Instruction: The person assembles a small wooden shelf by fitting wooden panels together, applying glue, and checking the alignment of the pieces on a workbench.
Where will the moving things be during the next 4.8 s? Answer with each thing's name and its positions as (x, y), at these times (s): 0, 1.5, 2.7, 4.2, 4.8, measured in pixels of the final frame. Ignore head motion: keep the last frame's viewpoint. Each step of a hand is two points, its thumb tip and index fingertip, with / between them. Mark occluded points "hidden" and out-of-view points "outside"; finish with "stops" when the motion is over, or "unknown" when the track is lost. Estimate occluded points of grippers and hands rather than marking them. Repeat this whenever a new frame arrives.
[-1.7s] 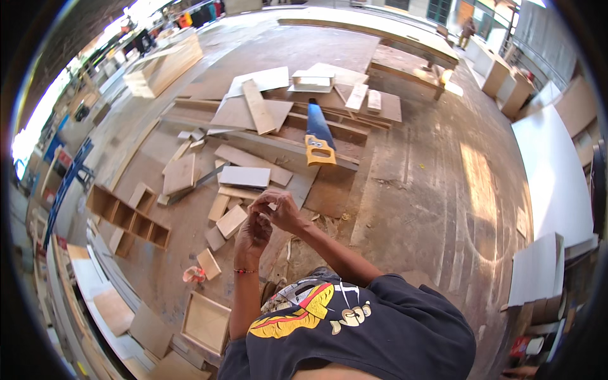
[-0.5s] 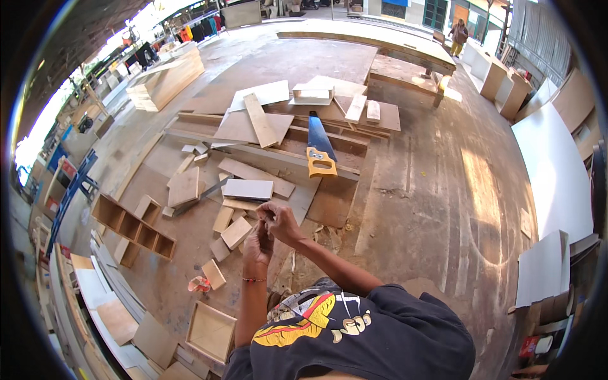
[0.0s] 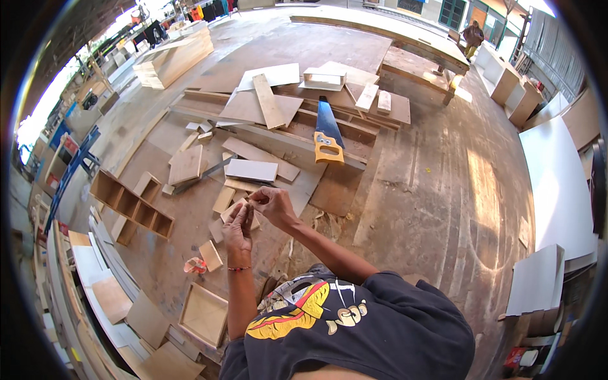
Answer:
left hand: (242, 209)/(240, 204) (220, 220)/(223, 215) (241, 211)/(245, 208) (222, 223)/(226, 219) (214, 231)/(220, 226)
right hand: (253, 201)/(253, 195) (234, 221)/(235, 218) (255, 208)/(256, 202) (232, 223)/(233, 220) (229, 218)/(230, 221)

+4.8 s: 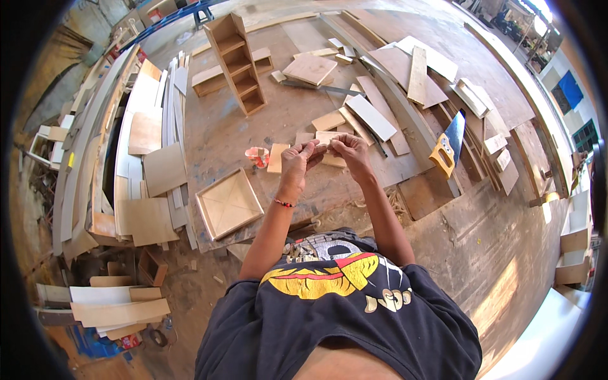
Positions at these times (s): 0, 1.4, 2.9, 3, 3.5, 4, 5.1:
small rectangular plywood panel: (329, 121) (329, 121) (329, 121) (329, 121) (329, 121) (329, 121) (221, 15)
left hand: (310, 142)/(318, 142) (294, 139)/(301, 137) (299, 146)/(307, 142) (301, 148)/(306, 145) (305, 162)/(303, 159) (295, 143)/(294, 140) (198, 32)/(196, 32)
right hand: (333, 141)/(330, 145) (317, 137)/(315, 142) (325, 157)/(328, 157) (335, 153)/(339, 156) (351, 137)/(348, 132) (335, 130)/(323, 111) (236, 21)/(223, 6)

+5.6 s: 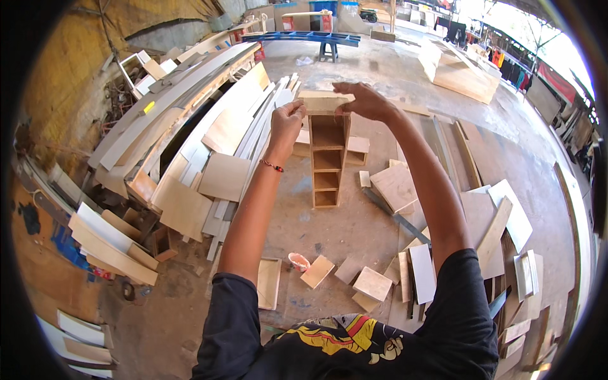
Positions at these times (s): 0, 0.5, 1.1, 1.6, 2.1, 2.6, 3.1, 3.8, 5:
small rectangular plywood panel: (325, 102) (327, 105) (329, 105) (328, 105) (329, 101) (327, 102) (378, 120) (381, 225) (381, 225)
left hand: (303, 105)/(303, 102) (301, 105)/(303, 102) (313, 104)/(302, 96) (317, 113)/(305, 96) (319, 123)/(300, 93) (319, 122)/(301, 91) (317, 124)/(300, 96) (297, 110)/(309, 105) (307, 123)/(298, 103)
right hand: (338, 108)/(335, 82) (351, 110)/(349, 91) (346, 113)/(348, 93) (342, 115)/(344, 92) (344, 107)/(346, 90) (342, 107)/(344, 89) (392, 128)/(390, 121) (367, 110)/(354, 106) (351, 103)/(342, 107)

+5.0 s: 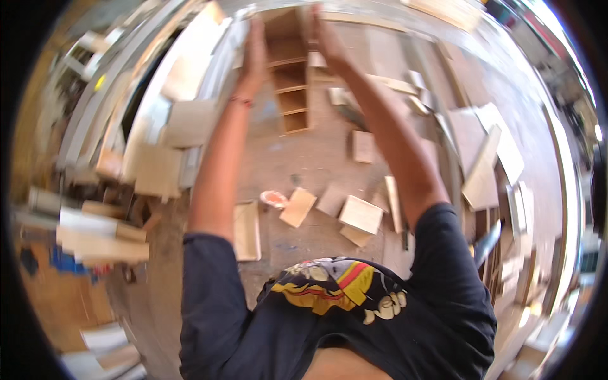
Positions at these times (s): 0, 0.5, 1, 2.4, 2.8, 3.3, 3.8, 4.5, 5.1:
wide pale plywood panel: (361, 215) (361, 215) (361, 215) (359, 212) (352, 208) (324, 229) (322, 231) (374, 206) (382, 210)
white laminated board: (410, 198) (410, 198) (411, 192) (427, 205) stops
left hand: (252, 42)/(239, 24) (297, 147)/(294, 136) (352, 216)/(349, 202) (340, 217)/(332, 199) (332, 216)/(328, 205) (305, 235)/(298, 225) (304, 244)/(299, 235) (318, 242)/(314, 232) (266, 241)/(261, 233)
right hand: (303, 12)/(294, 21) (331, 148)/(329, 153) (401, 204)/(421, 193) (384, 204)/(389, 200) (367, 210)/(374, 202) (343, 219)/(350, 214) (333, 231)/(335, 216) (369, 221)/(391, 199) (304, 228)/(316, 203)

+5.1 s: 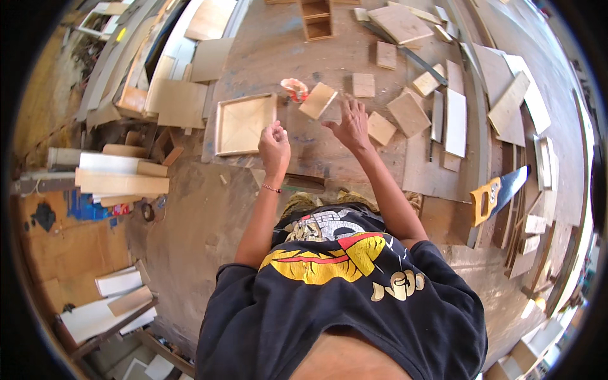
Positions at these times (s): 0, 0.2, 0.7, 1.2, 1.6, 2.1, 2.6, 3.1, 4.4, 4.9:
shallow square wooden tray: (244, 124) (244, 124) (255, 126) (250, 125) (250, 125) (248, 129) (246, 131) (243, 126) (258, 123) (262, 116)
small tan wooden block: (317, 101) (317, 100) (300, 122) (298, 121) (298, 121) (298, 121) (298, 121) (295, 120) hidden hidden
left hand: (284, 131)/(280, 124) (248, 128)/(242, 121) (222, 130)/(216, 127) (224, 124)/(227, 127) (220, 119)/(224, 128) (212, 122)/(224, 123) (206, 127)/(232, 127) (202, 125)/(229, 118) (218, 114)/(236, 118) (224, 104)/(242, 112)
right hand: (326, 124)/(341, 99) (314, 120)/(330, 86) (299, 132)/(304, 110) (270, 124)/(283, 114) (276, 118)/(288, 114) (286, 115)/(289, 116) (287, 120)/(295, 118) (292, 132)/(316, 116) (305, 116)/(302, 116) (305, 108)/(308, 112)

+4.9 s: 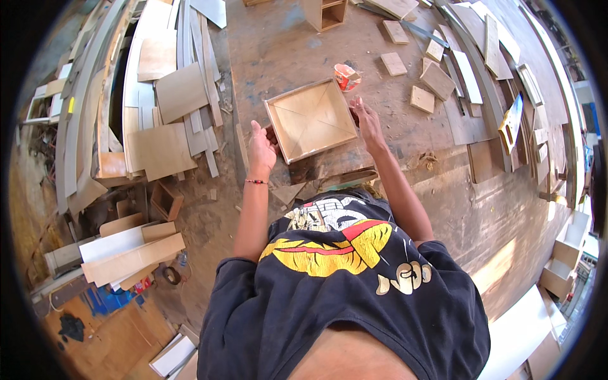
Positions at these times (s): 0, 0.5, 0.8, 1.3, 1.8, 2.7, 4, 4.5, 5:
shallow square wooden tray: (311, 120) (310, 119) (307, 119) (307, 118) (273, 133) (265, 129) (292, 129) stops
small tan wooden block: hidden hidden hidden hidden (309, 109) (311, 112) (420, 102) (446, 85) (433, 62)
left hand: (252, 121)/(276, 125) (243, 125)/(261, 130) (251, 126)/(270, 131) (259, 127)/(270, 127) (228, 151)/(248, 141) (219, 154)/(237, 140) (415, 99)/(414, 102) (439, 72)/(441, 80) (430, 56)/(425, 69)
right hand: (358, 99)/(350, 103) (359, 98)/(350, 104) (351, 103)/(346, 108) (351, 103)/(346, 111) (332, 103)/(314, 112) (315, 132)/(325, 105) (416, 125)/(432, 96) (458, 87)/(468, 77) (471, 108)/(472, 91)

